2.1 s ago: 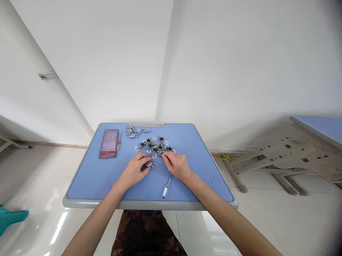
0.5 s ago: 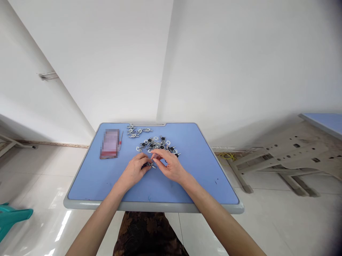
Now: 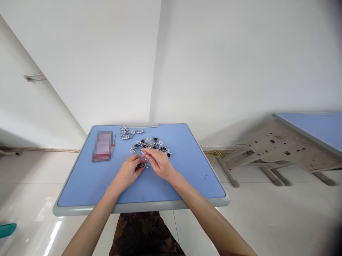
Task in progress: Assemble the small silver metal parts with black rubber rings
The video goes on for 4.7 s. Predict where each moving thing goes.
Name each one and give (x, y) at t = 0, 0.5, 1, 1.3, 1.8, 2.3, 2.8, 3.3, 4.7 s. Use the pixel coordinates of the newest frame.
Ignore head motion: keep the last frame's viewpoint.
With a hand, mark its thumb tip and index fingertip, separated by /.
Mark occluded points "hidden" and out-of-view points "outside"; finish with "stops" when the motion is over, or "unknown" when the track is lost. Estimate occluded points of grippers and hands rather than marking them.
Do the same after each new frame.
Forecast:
clear-handled screwdriver: (144, 155) (144, 156) (148, 157) (148, 156) (146, 159) (148, 157) (148, 158) (146, 158) (143, 145)
right hand: (148, 156)/(141, 151) (148, 155)/(140, 148) (146, 154)/(143, 150) (147, 155)/(143, 149) (144, 157)/(143, 156) (146, 155)/(146, 153) (145, 155)/(144, 151) (143, 156)/(145, 154) (138, 141)/(143, 142)

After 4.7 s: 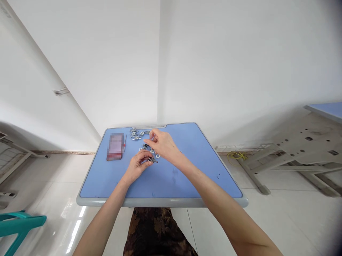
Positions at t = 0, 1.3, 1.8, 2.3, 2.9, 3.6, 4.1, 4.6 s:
clear-handled screwdriver: (151, 144) (157, 155) (154, 155) (152, 157) (152, 157) (160, 154) hidden hidden
right hand: (146, 140)/(151, 140) (155, 152)/(155, 151) (152, 155)/(149, 150) (150, 157)/(147, 154) (153, 156)/(142, 151) (160, 149)/(155, 145) (157, 166)/(157, 166) (156, 165)/(158, 167)

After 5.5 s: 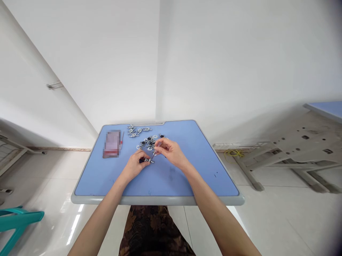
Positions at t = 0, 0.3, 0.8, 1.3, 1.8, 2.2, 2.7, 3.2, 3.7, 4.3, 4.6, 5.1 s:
right hand: (155, 148)/(155, 147) (153, 150)/(152, 150) (153, 151)/(151, 151) (151, 152)/(147, 148) (150, 151)/(141, 145) (149, 153)/(143, 147) (149, 149)/(146, 145) (145, 149)/(143, 144) (147, 148)/(143, 148) (154, 147)/(147, 144) (145, 149)/(145, 150) (142, 143)/(148, 145)

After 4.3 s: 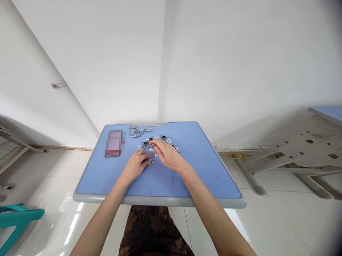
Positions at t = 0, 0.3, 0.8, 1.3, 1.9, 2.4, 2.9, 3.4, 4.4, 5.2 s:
left hand: (149, 161)/(152, 158) (149, 161)/(153, 160) (152, 162)/(154, 161) (152, 162)/(155, 161) (153, 163)/(155, 160) (152, 163)/(155, 160) (153, 161)/(156, 159) stops
right hand: (156, 147)/(149, 144) (147, 149)/(147, 150) (144, 143)/(150, 145) (145, 146)/(151, 148) (153, 152)/(146, 145) (150, 150)/(157, 156) (152, 148)/(156, 155) (155, 147)/(158, 155) (156, 149)/(151, 151) (153, 151)/(153, 151)

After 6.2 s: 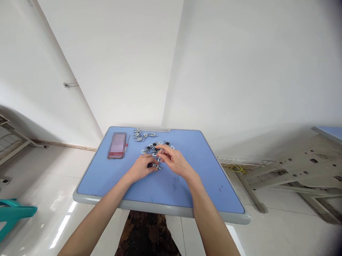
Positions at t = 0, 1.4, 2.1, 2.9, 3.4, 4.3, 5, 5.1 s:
right hand: (161, 154)/(155, 149) (161, 154)/(155, 152) (157, 153)/(165, 156) (165, 146)/(169, 152) (164, 153)/(162, 157) (161, 165)/(161, 168) (160, 153)/(156, 150) (160, 153)/(155, 149)

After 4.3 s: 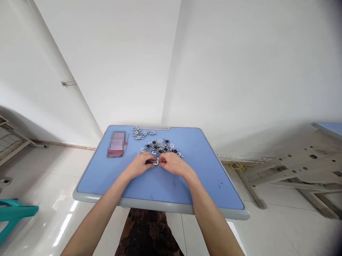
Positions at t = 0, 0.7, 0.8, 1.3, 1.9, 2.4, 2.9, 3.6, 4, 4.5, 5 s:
right hand: (161, 163)/(161, 166) (160, 150)/(155, 148) (160, 150)/(154, 147) (156, 153)/(150, 150) (156, 154)/(149, 152) (159, 152)/(149, 144) (161, 148)/(157, 144) (160, 149)/(155, 148) (158, 150)/(154, 147) (160, 147)/(157, 147) (158, 148)/(157, 148)

